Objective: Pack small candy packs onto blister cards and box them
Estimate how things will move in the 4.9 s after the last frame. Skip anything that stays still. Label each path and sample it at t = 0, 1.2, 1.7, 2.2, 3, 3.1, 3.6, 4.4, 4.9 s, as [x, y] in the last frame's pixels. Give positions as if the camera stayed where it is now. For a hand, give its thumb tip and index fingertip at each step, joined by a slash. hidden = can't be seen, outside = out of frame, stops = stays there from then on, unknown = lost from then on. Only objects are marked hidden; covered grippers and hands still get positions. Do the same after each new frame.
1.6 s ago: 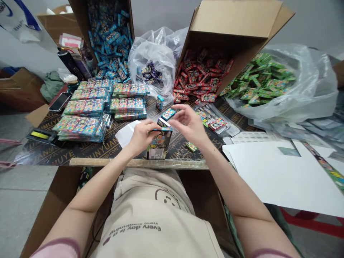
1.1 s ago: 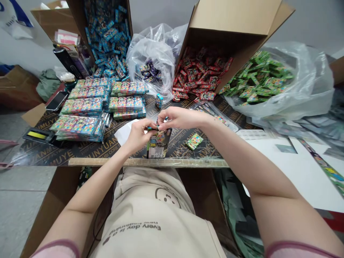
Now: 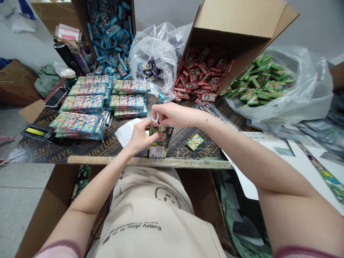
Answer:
filled green-and-black candy sleeve: [160, 142] [132, 101] [131, 100] [128, 98] stops
green-and-black printed card sleeve: hidden [205, 112] [204, 115] [205, 111] [155, 153] [157, 151] [151, 157] [147, 153] [149, 152]
left hand: [157, 132]/[158, 129] [145, 106]/[146, 98] [134, 105]/[137, 101] [166, 137]/[160, 115] [158, 158]/[167, 152] [160, 161]/[167, 151] [154, 144]/[156, 150] [153, 153]/[160, 150] [152, 145]/[153, 148]
right hand: [162, 123]/[155, 121] [177, 127]/[177, 127] [197, 121]/[205, 114] [203, 114]/[201, 110] [158, 148]/[166, 145] [158, 155]/[166, 151] [161, 142]/[160, 131] [154, 148]/[159, 144] [162, 138]/[162, 123]

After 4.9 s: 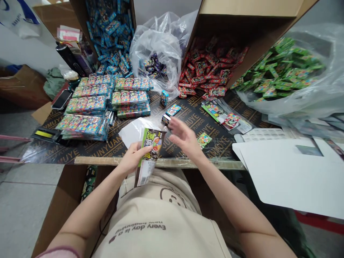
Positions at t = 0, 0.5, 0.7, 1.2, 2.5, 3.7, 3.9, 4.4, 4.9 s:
green-and-black printed card sleeve: [149, 156] [156, 141] [164, 133] [172, 137] [168, 145] [157, 133] [152, 142] [152, 139] [152, 139]
small blue candy box: [174, 110] [174, 110] [174, 110] [174, 110] [174, 110] [174, 110] [174, 110] [170, 118] [166, 145]
right hand: [164, 139]/[164, 123] [159, 155]/[158, 150] [165, 146]/[165, 141] [190, 114]/[174, 118] [174, 140]/[170, 137] [173, 136]/[173, 128] [175, 119]/[179, 109] [167, 125]/[173, 104] [169, 153]/[167, 131]

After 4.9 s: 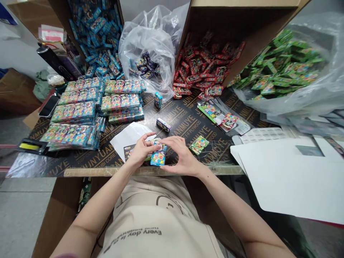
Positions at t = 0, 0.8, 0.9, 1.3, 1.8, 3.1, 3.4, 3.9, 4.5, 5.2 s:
green-and-black printed card sleeve: [142, 153] [142, 153] [142, 153] [142, 154] [139, 153] [139, 151] [139, 145] [145, 140] [143, 142] [141, 145]
small blue candy box: [159, 155] [173, 141] [170, 147] [165, 149] hidden hidden hidden hidden hidden hidden
small dark purple candy box: [163, 125] [163, 125] [163, 125] [163, 125] [163, 126] [167, 150] [163, 141] hidden hidden hidden
small red candy box: hidden hidden hidden hidden [182, 91] [182, 91] [182, 91] [182, 91] [180, 94] [170, 141]
left hand: [161, 145]/[155, 133] [147, 160]/[149, 133] [147, 161]/[148, 133] [146, 163]/[147, 133] [149, 161]/[151, 138] [147, 159]/[148, 133] [148, 154]/[145, 127] [155, 150]/[155, 128] [157, 149]/[155, 130] [156, 151]/[155, 139]
right hand: [162, 164]/[159, 141] [174, 150]/[172, 135] [173, 156]/[170, 139] [168, 160]/[166, 139] [165, 130]/[168, 116] [167, 159]/[162, 139] [165, 149]/[171, 127] [173, 115]/[175, 105] [182, 93]/[181, 96] [167, 150]/[170, 132]

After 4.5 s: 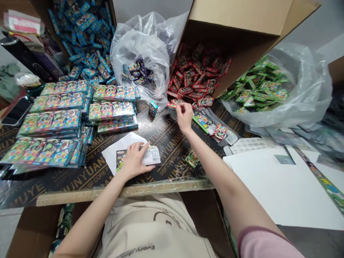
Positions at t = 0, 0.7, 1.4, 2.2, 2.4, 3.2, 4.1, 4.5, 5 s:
green-and-black printed card sleeve: [138, 158] [137, 162] [140, 167] [136, 179] [133, 178] [133, 166] [161, 172] [162, 179] [167, 188]
small red candy box: [175, 105] [168, 158] [167, 163] hidden hidden hidden hidden hidden hidden
small green candy box: [192, 158] [192, 158] [192, 158] [174, 166] [153, 173] [164, 170] hidden hidden hidden
left hand: [152, 164]/[150, 143] [153, 169]/[150, 154] [147, 175]/[145, 148] [175, 178]/[165, 157] [162, 170]/[146, 146] [142, 177]/[142, 150] unknown
right hand: [178, 104]/[177, 106] [166, 168]/[169, 149] [164, 179]/[174, 152] [169, 176]/[178, 151] [167, 190]/[172, 180] [167, 181]/[166, 157] [170, 141]/[174, 128] [179, 149]/[180, 134] [176, 159]/[173, 156]

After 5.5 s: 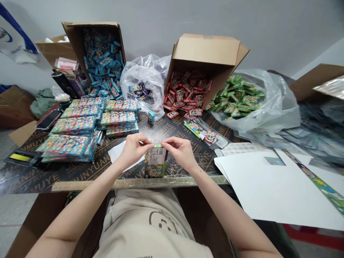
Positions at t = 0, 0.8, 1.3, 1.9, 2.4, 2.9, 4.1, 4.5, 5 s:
green-and-black printed card sleeve: [155, 161] [160, 156] [162, 153] stops
white sticker backing sheet: [121, 154] [127, 153] [132, 139] [138, 161] [142, 167] [144, 168] [153, 182] [166, 180] outside
left hand: [155, 145]/[152, 148] [129, 152]/[122, 147] [130, 143]/[123, 132] [141, 156]/[139, 158] [143, 158]/[141, 159] [141, 159]/[139, 161] [148, 162]/[144, 166] [159, 165]/[156, 169] [167, 149]/[167, 135]
right hand: [161, 144]/[160, 145] [167, 138]/[169, 138] [140, 155]/[141, 139] [144, 155]/[146, 154] [145, 156]/[142, 158] [150, 154]/[147, 140] [153, 166]/[146, 159] [164, 169]/[186, 144] [295, 248]/outside

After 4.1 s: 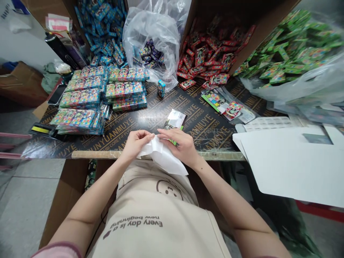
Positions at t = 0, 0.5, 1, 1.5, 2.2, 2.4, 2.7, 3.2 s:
green-and-black printed card sleeve: [174, 127] [174, 127] [171, 128] [169, 131] [164, 140] [165, 140] [164, 133] [168, 124]
white sticker backing sheet: [162, 154] [175, 153] [334, 239] hidden hidden hidden hidden hidden
left hand: [157, 135]/[153, 140] [169, 139]/[166, 143] [179, 124]/[180, 109] [169, 113]/[169, 111] [173, 130]/[165, 127] [169, 125]/[164, 127] [160, 120]/[160, 110] [154, 130]/[140, 108]
right hand: [162, 139]/[155, 131] [175, 143]/[206, 113] [317, 224]/outside [301, 139]/outside [165, 122]/[165, 80] [163, 123]/[166, 83] [176, 106]/[188, 92] [175, 122]/[201, 85]

